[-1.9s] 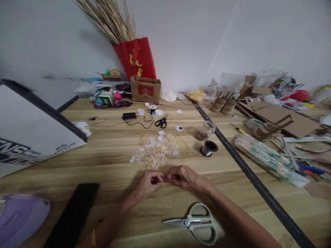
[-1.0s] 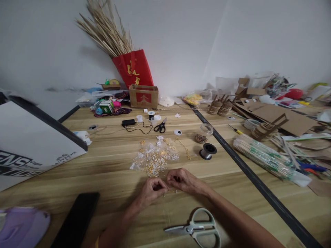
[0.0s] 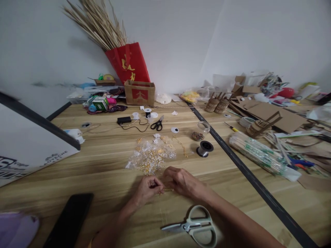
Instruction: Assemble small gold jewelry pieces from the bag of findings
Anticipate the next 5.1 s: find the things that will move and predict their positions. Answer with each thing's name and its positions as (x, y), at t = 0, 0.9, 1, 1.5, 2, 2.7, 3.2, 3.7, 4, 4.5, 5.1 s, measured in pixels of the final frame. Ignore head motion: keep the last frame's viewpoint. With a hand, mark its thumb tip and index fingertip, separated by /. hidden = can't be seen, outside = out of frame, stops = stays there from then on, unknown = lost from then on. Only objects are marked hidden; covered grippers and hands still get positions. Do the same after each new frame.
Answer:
left hand: (166, 187)/(162, 188) (166, 190)/(161, 190) (167, 190)/(161, 190) (166, 187)/(160, 188) (166, 189)/(160, 188) (166, 185)/(161, 189) (164, 188)/(161, 192) (159, 194)/(161, 198) stops
right hand: (169, 183)/(166, 182) (164, 190)/(163, 186) (164, 189)/(164, 186) (166, 185)/(166, 187) (164, 185)/(164, 188) (164, 184)/(165, 186) (167, 186)/(167, 187) (166, 190)/(164, 194) (167, 191)/(164, 193) (164, 194)/(162, 194) (164, 186)/(166, 192)

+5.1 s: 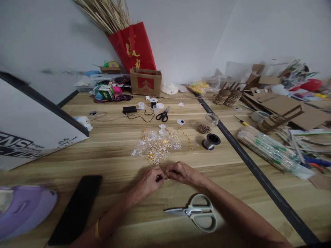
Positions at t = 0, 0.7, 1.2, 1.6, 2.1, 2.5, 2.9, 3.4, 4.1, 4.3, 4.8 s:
left hand: (161, 180)/(164, 183) (165, 181)/(163, 179) (168, 177)/(165, 180) (167, 177)/(165, 180) (168, 178)/(165, 181) (167, 180)/(167, 182) (168, 179)/(168, 183) (168, 179)/(167, 183) (167, 176)/(166, 179) stops

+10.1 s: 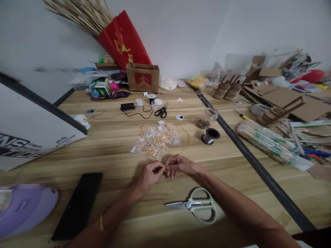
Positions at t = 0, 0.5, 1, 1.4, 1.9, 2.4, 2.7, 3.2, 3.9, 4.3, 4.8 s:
left hand: (163, 168)/(165, 171) (165, 168)/(165, 172) (167, 169)/(164, 171) (166, 169)/(164, 171) (166, 168)/(164, 171) (166, 168)/(163, 171) (165, 167)/(163, 170) (167, 168)/(164, 170) (169, 172)/(167, 175) (170, 173)/(168, 176) (167, 170)/(164, 173)

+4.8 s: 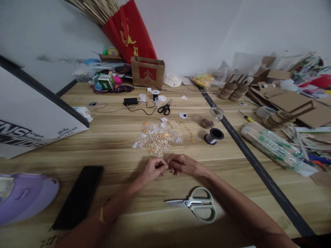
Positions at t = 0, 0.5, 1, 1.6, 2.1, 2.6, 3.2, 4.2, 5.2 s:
small gold beaded piece on clear thread: (170, 170) (163, 171) (162, 170) (162, 171) (164, 171) (165, 169) stops
right hand: (170, 164)/(169, 169) (182, 164)/(181, 166) (192, 170)/(191, 171) (174, 167)/(174, 168) (163, 169)/(164, 166) (163, 165)/(165, 166) (165, 164)/(165, 162) (165, 161)/(167, 165) (165, 162)/(166, 164)

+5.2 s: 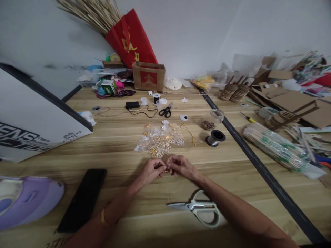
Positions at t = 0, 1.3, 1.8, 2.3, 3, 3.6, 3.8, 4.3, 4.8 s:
small gold beaded piece on clear thread: (169, 171) (176, 173) (176, 173) (176, 173) (176, 173) (176, 173) (174, 172) (169, 171) (168, 171)
right hand: (167, 165)/(168, 167) (169, 164)/(170, 164) (168, 165)/(169, 165) (169, 164)/(170, 164) (170, 161)/(170, 161) (171, 159)/(169, 159) (170, 163)/(167, 160) (168, 165)/(168, 166) (167, 162)/(169, 165)

